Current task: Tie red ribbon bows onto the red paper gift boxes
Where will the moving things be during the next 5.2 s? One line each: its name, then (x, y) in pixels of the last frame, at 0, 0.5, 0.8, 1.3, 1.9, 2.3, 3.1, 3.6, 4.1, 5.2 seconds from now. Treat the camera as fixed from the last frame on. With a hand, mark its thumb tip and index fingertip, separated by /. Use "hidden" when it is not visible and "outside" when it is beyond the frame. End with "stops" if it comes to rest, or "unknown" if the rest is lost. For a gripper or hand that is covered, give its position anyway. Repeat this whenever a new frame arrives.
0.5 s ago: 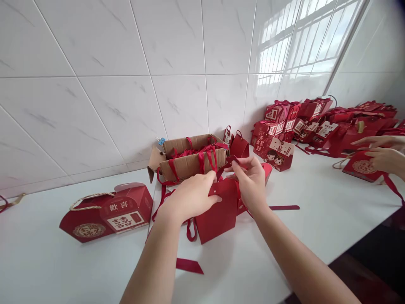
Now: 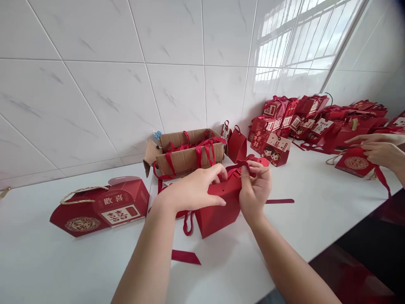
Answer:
plain red paper gift box: (219, 208) (221, 201) (220, 204) (219, 218) (213, 213) (214, 213) (215, 213) (215, 215) (216, 212) (217, 210)
red satin ribbon: (233, 170) (232, 171) (229, 173) (220, 178) (222, 179) (221, 181) (220, 182) (218, 185) (216, 182) (216, 179)
left hand: (227, 201)/(224, 185) (216, 182)/(216, 185) (213, 182)/(215, 186) (212, 186)/(217, 191) (209, 190)/(217, 194) (210, 191)/(217, 195) (212, 191)/(217, 194) (214, 190)/(218, 189) (219, 188)/(223, 178) (211, 195)/(216, 179)
right hand: (245, 167)/(251, 172) (241, 167)/(247, 168) (240, 168)/(246, 167) (224, 180)/(224, 177) (233, 179)/(233, 176) (229, 178)/(229, 178) (225, 182)/(221, 185) (225, 193)/(220, 182) (222, 192)/(221, 182) (221, 189)/(220, 183)

